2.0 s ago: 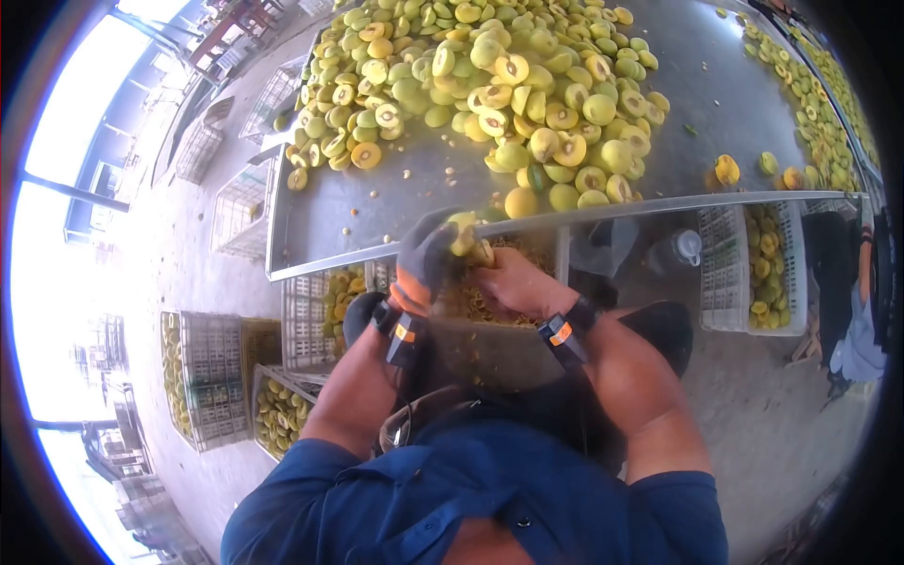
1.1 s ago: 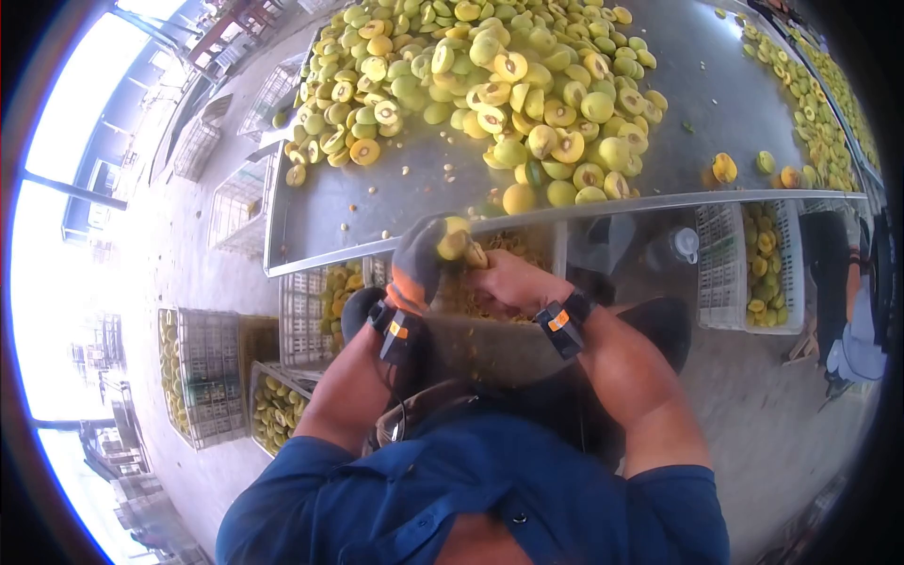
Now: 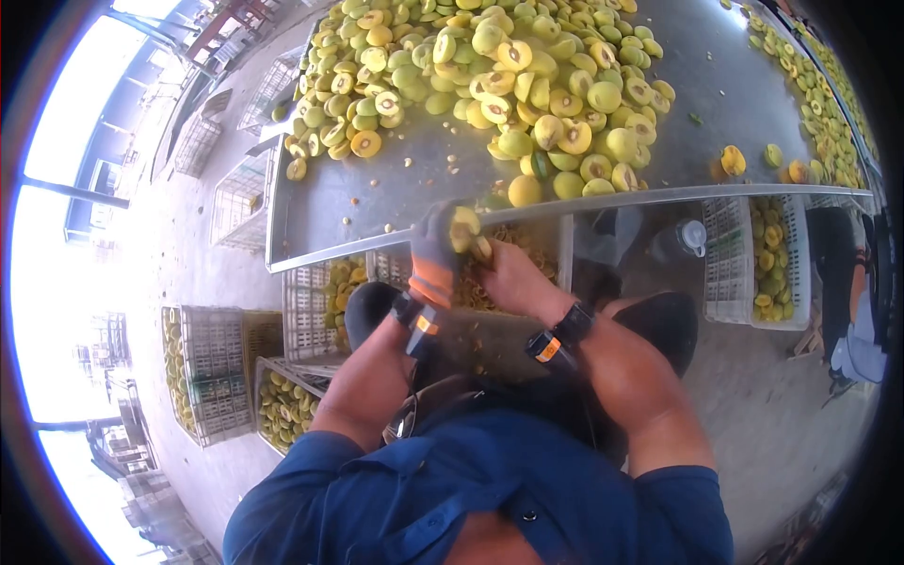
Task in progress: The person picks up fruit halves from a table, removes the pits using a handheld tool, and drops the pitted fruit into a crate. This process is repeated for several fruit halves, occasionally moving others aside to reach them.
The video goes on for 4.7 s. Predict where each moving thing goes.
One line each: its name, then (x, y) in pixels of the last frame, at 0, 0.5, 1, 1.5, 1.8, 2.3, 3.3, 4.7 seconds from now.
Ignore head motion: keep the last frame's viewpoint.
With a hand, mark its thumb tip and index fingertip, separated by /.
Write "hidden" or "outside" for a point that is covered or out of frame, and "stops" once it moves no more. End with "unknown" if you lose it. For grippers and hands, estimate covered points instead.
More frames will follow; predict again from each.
pitting tool with wooden handle: (482, 249) (485, 245) (492, 240) (490, 243) (482, 247) (475, 272) (527, 205) (493, 226)
yellow-green fruit half: (465, 227) (462, 222) (472, 223) (470, 230) (473, 222) (478, 240) hidden hidden
yellow-green fruit half: (516, 143) (516, 143) (516, 143) (516, 143) (516, 143) (516, 143) (510, 140) (475, 205)
left hand: (462, 221)/(459, 202) (457, 210)/(463, 195) (479, 224)/(464, 190) (466, 222)/(472, 193) (464, 210)/(479, 185) (473, 231)/(474, 209) (506, 147)/(510, 119) (476, 205)/(472, 183)
right hand: (472, 267)/(468, 259) (476, 264)/(470, 251) (491, 258)/(490, 242) (492, 267)/(489, 255) (474, 271)/(471, 262) (467, 300)/(479, 307) (517, 221)/(520, 215) (488, 241)/(497, 240)

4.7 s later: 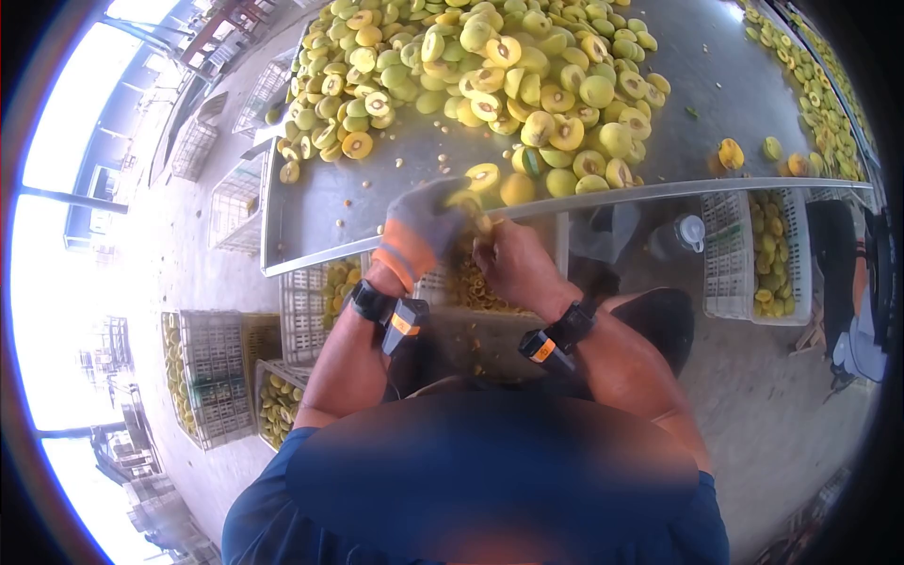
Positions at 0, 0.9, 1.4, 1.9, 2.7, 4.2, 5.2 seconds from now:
pitting tool with wooden handle: (483, 226) (471, 240) (460, 267) (456, 268) (462, 250) (495, 220) (455, 285)
yellow-green fruit half: (463, 206) (461, 218) (461, 236) (400, 257) hidden hidden hidden
yellow fruit half: (482, 178) (482, 178) (482, 178) (482, 178) (482, 178) (474, 199) (453, 245)
left hand: (464, 206)/(461, 183) (446, 208)/(452, 187) (457, 229)/(462, 207) (393, 239)/(405, 229) (436, 247)/(443, 242) (469, 207)/(463, 189) (442, 236)/(445, 216)
right hand: (478, 242)/(487, 241) (460, 256)/(458, 250) (448, 296)/(454, 295) (439, 293)/(440, 285) (441, 271)/(451, 259) (487, 242)/(492, 237) (448, 316)/(460, 317)

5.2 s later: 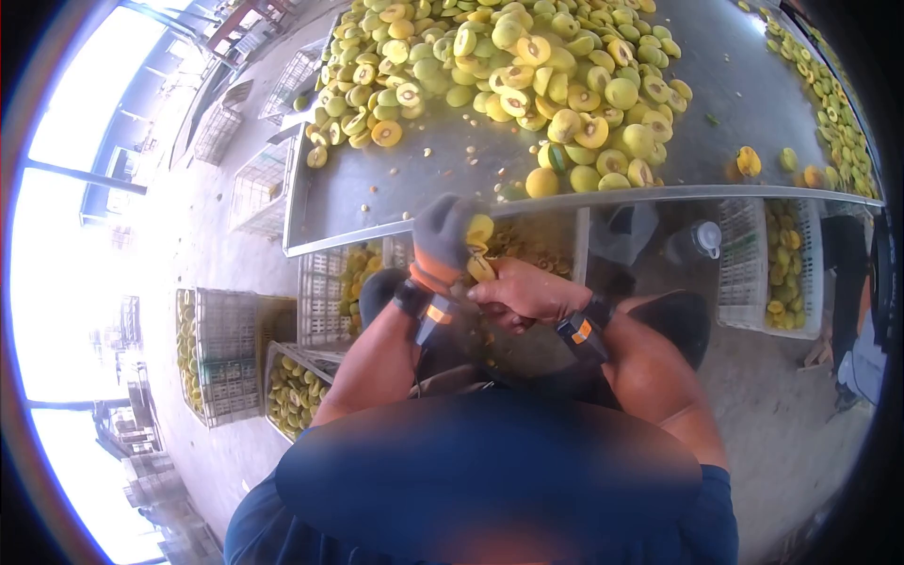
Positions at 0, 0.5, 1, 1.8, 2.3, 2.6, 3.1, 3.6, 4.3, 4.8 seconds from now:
pitting tool with wooden handle: (480, 267) (495, 274) (601, 174) (508, 228) (496, 237) (495, 239) (478, 262) (491, 263) (498, 219) (491, 223)
orange-yellow fruit half: (542, 182) (542, 182) (546, 167) (484, 210) (484, 212) (486, 212) (480, 234) (347, 259) hidden hidden
left hand: (469, 221)/(472, 202) (304, 248)/(301, 250) (557, 177)/(535, 161) (490, 207)/(476, 180) (472, 195)/(469, 179) (479, 202)/(478, 179) (484, 226)/(477, 201) (328, 235)/(335, 230) (520, 20)/outside (501, 121)/(490, 100)
right hand: (472, 297)/(483, 299) (489, 300)/(505, 307) (573, 181)/(578, 194) (495, 250)/(485, 241) (486, 255)/(482, 257) (483, 262)/(492, 275) (469, 292)/(478, 293) (483, 286)/(496, 293) (489, 238)/(504, 236) (482, 236)/(492, 234)

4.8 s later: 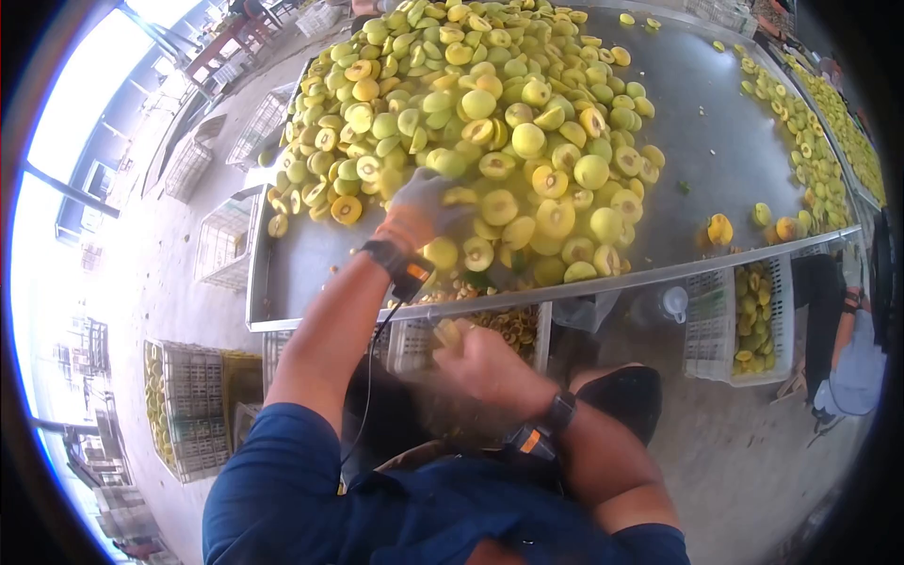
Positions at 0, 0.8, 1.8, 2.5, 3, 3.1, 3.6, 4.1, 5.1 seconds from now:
pitting tool with wooden handle: (449, 335) (420, 321) (420, 321) (424, 362) (457, 369) (455, 373) (442, 355) (459, 315) (466, 322)
yellow-green fruit half: (460, 199) (397, 307) (412, 294) (425, 335) (343, 355) (310, 355) hidden hidden hidden
yellow fruit half: hidden hidden hidden hidden hidden hidden (422, 216) (422, 260) (447, 303)
left hand: (463, 208)/(452, 183) (385, 275)/(401, 260) (407, 282)/(407, 258) (429, 316)/(430, 296) (332, 335)/(336, 323) (294, 335)/(297, 327) (428, 214)/(422, 187) (412, 260)/(420, 240) (443, 304)/(440, 286)
right hand: (440, 351)/(450, 344) (406, 341)/(413, 344) (412, 337)/(417, 340) (413, 387)/(423, 396) (463, 390)/(476, 381) (462, 392)/(474, 384) (446, 370)/(454, 359) (440, 334)/(442, 331) (447, 332)/(445, 333)

